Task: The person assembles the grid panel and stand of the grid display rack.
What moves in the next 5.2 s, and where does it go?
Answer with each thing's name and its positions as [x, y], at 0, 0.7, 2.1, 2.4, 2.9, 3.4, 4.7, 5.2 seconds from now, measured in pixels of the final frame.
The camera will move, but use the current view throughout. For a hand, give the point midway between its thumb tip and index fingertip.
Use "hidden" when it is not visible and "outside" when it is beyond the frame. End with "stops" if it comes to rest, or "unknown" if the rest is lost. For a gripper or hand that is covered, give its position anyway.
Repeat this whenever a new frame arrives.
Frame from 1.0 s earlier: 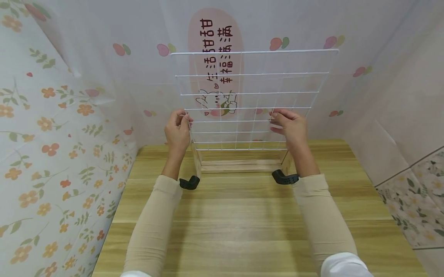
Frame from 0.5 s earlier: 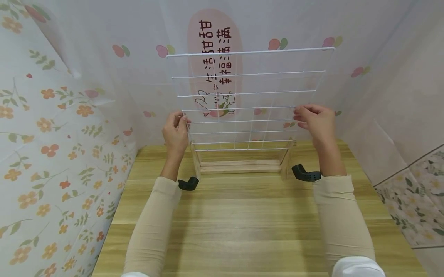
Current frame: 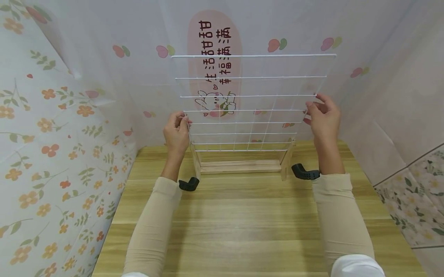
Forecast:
white wire grid panel: [247, 114] [248, 114] [245, 124] [245, 126] [245, 127] [245, 128] [244, 133] [244, 132]
left hand: [187, 116] [189, 117] [189, 125] [189, 125] [190, 128] [190, 131] [192, 128] [188, 118]
right hand: [314, 99] [312, 99] [306, 104] [305, 107] [304, 110] [302, 113] [301, 117] [300, 118]

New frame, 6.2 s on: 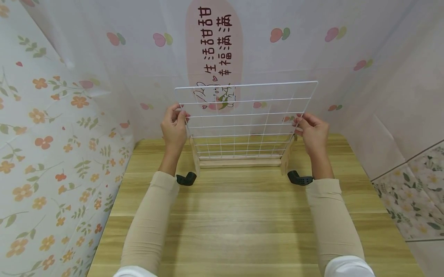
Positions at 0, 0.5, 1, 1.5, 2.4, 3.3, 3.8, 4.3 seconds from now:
right hand: [300, 117] [301, 115] [306, 109] [304, 110] stops

